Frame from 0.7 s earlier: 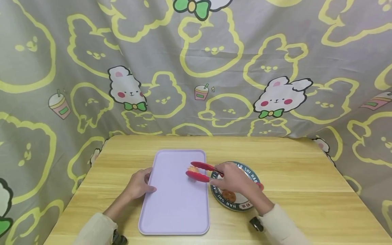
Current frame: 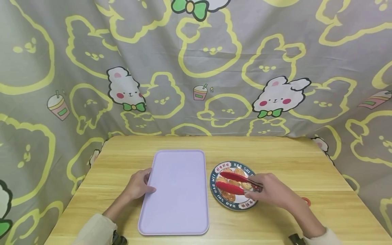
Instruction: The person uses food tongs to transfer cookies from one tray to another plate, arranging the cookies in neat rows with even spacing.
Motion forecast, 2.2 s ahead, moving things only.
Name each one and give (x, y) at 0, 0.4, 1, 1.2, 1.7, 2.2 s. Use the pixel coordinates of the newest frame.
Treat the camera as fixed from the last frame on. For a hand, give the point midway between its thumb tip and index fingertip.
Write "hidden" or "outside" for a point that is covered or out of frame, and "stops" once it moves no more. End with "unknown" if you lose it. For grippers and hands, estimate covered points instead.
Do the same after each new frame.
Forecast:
red food tongs: (253, 187) (271, 197) (275, 201) (277, 199) (282, 180) (283, 175)
golden swirl cookie: (227, 180) (241, 189) (242, 195) stops
right hand: (247, 188) (263, 199) (267, 204) (269, 201) (276, 180) (283, 168)

